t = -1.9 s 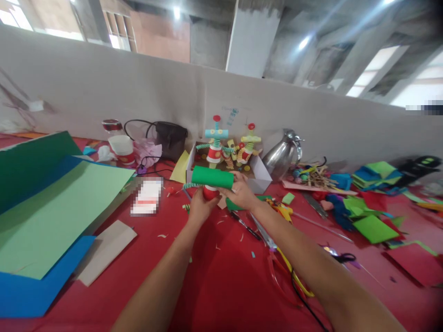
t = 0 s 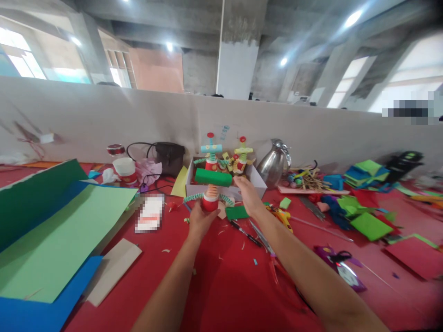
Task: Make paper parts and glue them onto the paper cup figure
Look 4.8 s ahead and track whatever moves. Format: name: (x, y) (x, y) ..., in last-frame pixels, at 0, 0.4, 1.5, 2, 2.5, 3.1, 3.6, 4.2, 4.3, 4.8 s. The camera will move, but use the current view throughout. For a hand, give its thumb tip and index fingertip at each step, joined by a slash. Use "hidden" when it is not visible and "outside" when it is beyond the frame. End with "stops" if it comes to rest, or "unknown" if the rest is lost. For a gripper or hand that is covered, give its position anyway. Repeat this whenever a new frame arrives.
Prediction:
left hand: (219, 209)/(208, 200) (217, 213)/(205, 199) (225, 222)/(228, 216) (213, 215)/(218, 214) (199, 212)/(197, 211) (212, 214)/(199, 202) (215, 211)/(203, 198) stops
right hand: (235, 176)/(232, 182) (237, 177)/(234, 182) (234, 214)/(220, 220) (230, 215)/(219, 221) (236, 214)/(239, 233) (239, 175)/(234, 172) (210, 176)/(204, 174) (208, 187)/(202, 181) (210, 183)/(204, 176) (231, 166)/(228, 167)

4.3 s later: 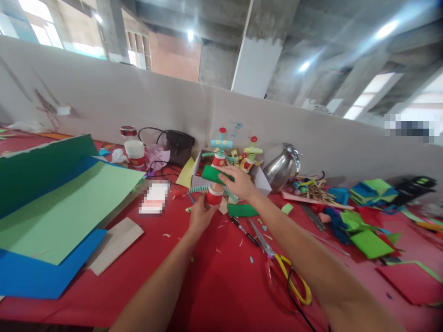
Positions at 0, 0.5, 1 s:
right hand: (218, 175)/(213, 168) (241, 162)/(238, 163) (237, 174)/(238, 182)

